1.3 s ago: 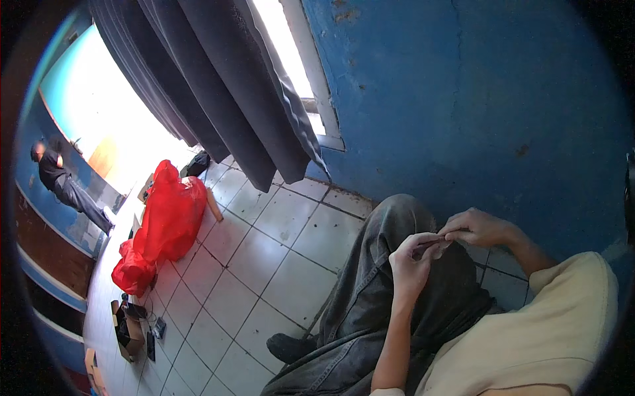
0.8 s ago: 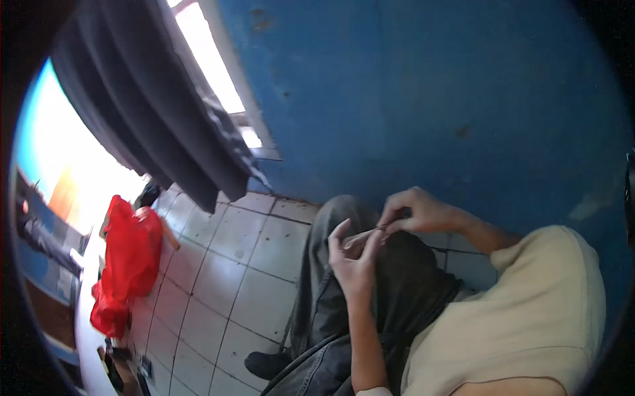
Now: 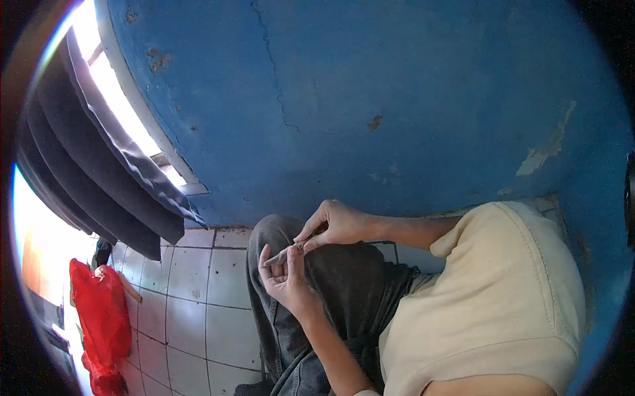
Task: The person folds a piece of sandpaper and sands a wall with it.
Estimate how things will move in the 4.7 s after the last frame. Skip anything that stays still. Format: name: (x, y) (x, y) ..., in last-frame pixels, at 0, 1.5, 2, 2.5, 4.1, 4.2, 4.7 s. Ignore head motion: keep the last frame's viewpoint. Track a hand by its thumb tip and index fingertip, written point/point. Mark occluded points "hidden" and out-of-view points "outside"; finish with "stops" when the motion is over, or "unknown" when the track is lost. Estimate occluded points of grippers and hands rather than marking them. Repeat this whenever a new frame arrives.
folded brown sandpaper: (286, 253) (321, 277) (301, 179) (316, 164) (238, 133) (239, 130) (251, 129)
left hand: (291, 250)/(268, 246) (314, 278)/(290, 251) (275, 266)/(258, 251) (280, 266)/(266, 252) (238, 328)/(233, 321) stops
right hand: (307, 249)/(296, 240) (324, 281)/(323, 283) (306, 197)/(314, 193) (316, 170)/(330, 170) (231, 132)/(237, 146) (232, 131)/(237, 146) (239, 132)/(242, 148)

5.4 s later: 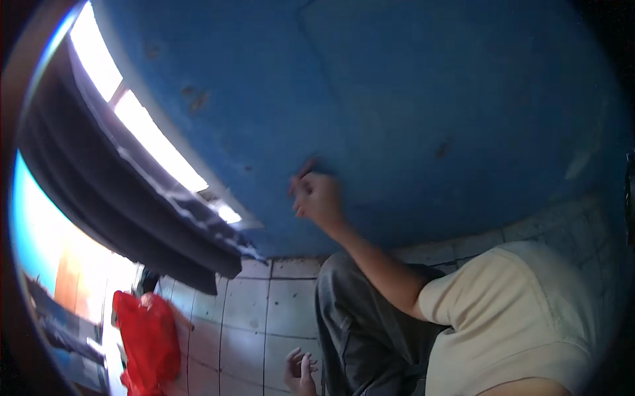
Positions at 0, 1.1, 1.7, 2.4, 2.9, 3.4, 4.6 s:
folded brown sandpaper: (303, 173) (330, 151) (351, 160) (333, 336) (333, 333) (311, 329) (311, 311)
left hand: (308, 356)/(300, 348) (313, 353)/(306, 344) (315, 350)/(307, 342) (338, 344)/(331, 334) (328, 348)/(324, 339) (318, 344)/(313, 337) (340, 344)/(333, 339)
right hand: (292, 178)/(295, 192) (317, 158)/(317, 174) (348, 178)/(358, 171) (346, 344)/(333, 336) (338, 334)/(332, 321) (333, 334)/(318, 324) (329, 305)/(294, 301)

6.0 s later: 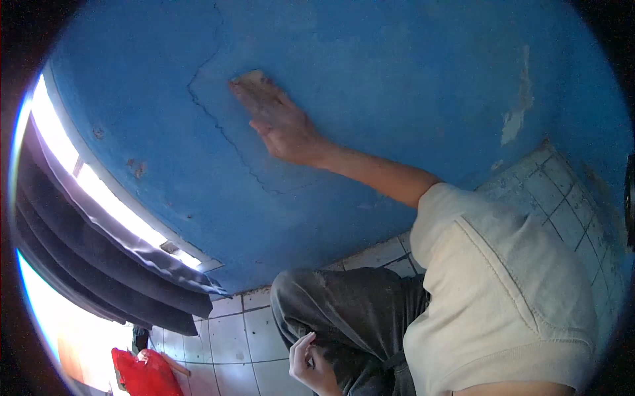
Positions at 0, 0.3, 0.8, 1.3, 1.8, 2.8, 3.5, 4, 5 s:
folded brown sandpaper: (253, 87) (264, 172) (248, 139) (274, 169) (277, 171) (267, 179) (250, 181) (263, 189) (237, 199)
left hand: (314, 343)/(310, 334) (313, 346)/(314, 337) (313, 347)/(315, 339) (310, 351)/(313, 342) outside/(225, 391) outside outside (266, 392)/(252, 380) (306, 334)/(321, 308)
right hand: (254, 132)/(237, 98) (274, 207)/(251, 181) (253, 181)/(237, 144) (281, 204)/(264, 178) (284, 202)/(265, 176) (273, 207)/(253, 189) (261, 213)/(239, 193) (271, 221)/(246, 203) (256, 227)/(225, 208)

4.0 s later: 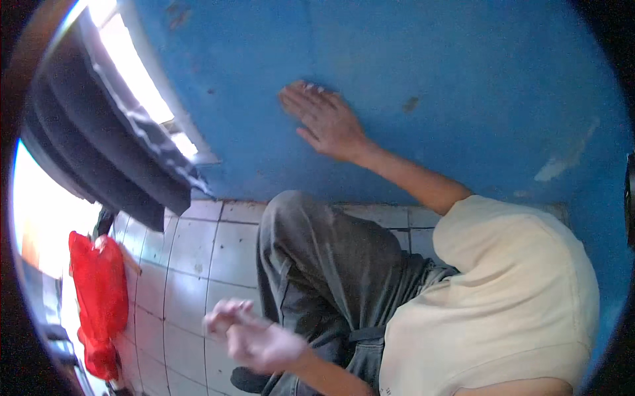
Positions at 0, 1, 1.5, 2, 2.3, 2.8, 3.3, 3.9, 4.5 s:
folded brown sandpaper: (303, 97) (268, 96) (301, 117) (274, 114) (318, 125) (255, 119) (320, 121) (265, 129) (260, 133)
left hand: (227, 339)/(214, 319) (292, 276)/(318, 251) (284, 277)/(311, 251) (284, 277)/(310, 249) (302, 267)/(328, 238) (324, 256)/(344, 231) stops
right hand: (295, 135)/(278, 103) (275, 135)/(251, 101) (303, 148)/(283, 118) (286, 133)/(259, 118) (327, 141)/(300, 127) (266, 134)/(240, 124) (329, 138)/(303, 130) (272, 145)/(253, 138) (281, 163)/(247, 139)

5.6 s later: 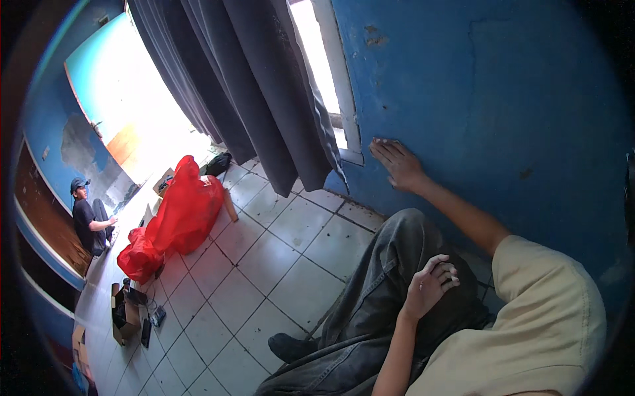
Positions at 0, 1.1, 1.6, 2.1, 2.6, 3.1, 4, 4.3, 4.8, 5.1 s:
folded brown sandpaper: (386, 148) (412, 166) (428, 173) (431, 166) (397, 150) (457, 189) (464, 187) (410, 148) (466, 186) (448, 174)
right hand: (390, 173)/(373, 148) (414, 184)/(399, 170) (432, 188)/(419, 174) (433, 188)/(422, 169) (399, 177)/(390, 150) (454, 210)/(447, 185) (460, 206)/(451, 180) (412, 179)/(400, 148) (466, 208)/(455, 184) (450, 200)/(439, 171)

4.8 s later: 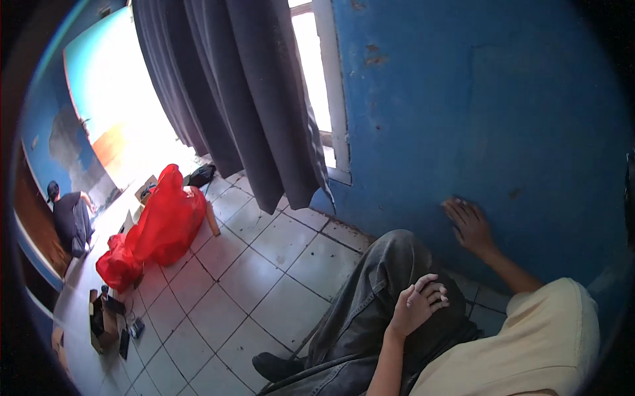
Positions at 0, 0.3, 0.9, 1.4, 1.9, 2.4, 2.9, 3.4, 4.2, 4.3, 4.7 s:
folded brown sandpaper: (455, 206) (438, 194) (422, 190) (435, 203) (434, 204) (434, 207) (408, 197) (315, 287) stops
left hand: (410, 286)/(435, 276) (411, 286)/(436, 278) (413, 285)/(437, 276) (415, 285)/(439, 276) (412, 284)/(438, 276) (413, 284)/(440, 276) (392, 280)/(418, 269) (305, 297)/(314, 276) (306, 301)/(307, 280) stops
right hand: (454, 227)/(444, 204) (439, 219)/(429, 192) (429, 215)/(415, 191) (441, 226)/(428, 203) (440, 229)/(428, 204) (440, 232)/(427, 206) (414, 211)/(399, 193) (332, 305)/(306, 289) (316, 326)/(303, 290) (315, 325)/(302, 289) (313, 320)/(303, 287)

